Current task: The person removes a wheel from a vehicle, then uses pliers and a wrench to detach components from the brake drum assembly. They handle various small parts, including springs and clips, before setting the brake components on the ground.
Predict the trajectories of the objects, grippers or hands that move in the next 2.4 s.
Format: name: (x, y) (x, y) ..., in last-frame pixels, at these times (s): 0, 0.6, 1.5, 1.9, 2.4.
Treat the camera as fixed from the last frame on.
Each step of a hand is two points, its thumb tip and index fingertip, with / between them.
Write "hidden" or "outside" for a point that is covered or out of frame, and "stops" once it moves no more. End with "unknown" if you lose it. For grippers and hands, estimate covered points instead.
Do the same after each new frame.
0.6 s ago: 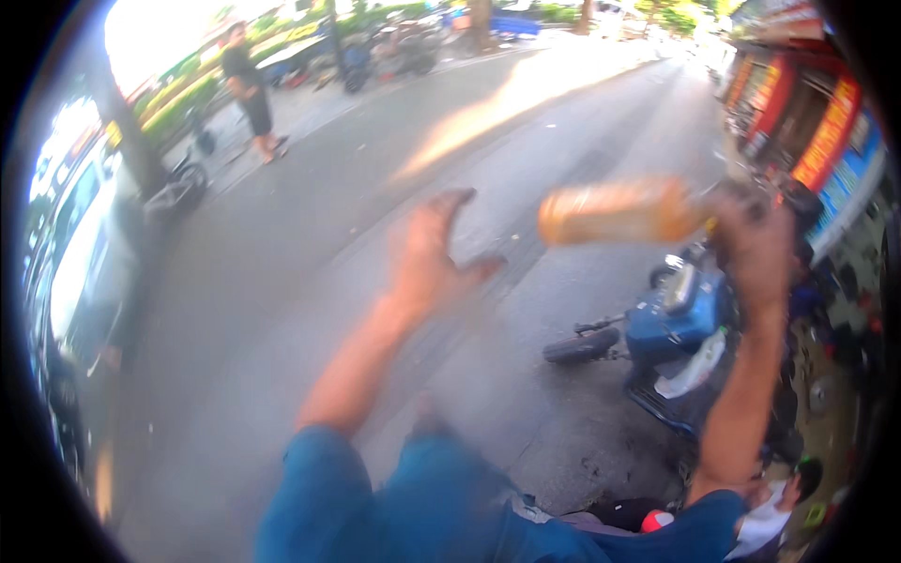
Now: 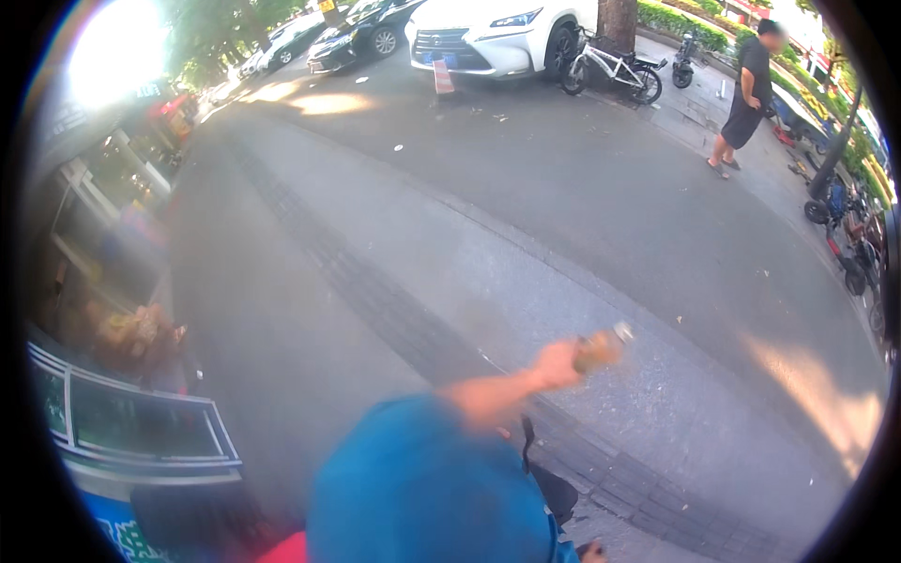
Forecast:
plastic bottle of amber drink: (597, 350) (562, 330) (744, 197) (760, 170) (772, 148)
small dark hand tool: (741, 545) (773, 396) (796, 309) (813, 239) (813, 237)
left hand: (580, 373)/(581, 352) (591, 334)/(581, 329) (751, 203)/(740, 197) (760, 170)/(754, 168) (774, 149)/(769, 148)
right hand: (607, 534)/(601, 538) (770, 395)/(769, 396) (799, 306)/(798, 310) (812, 233)/(811, 238) (814, 236)/(813, 236)

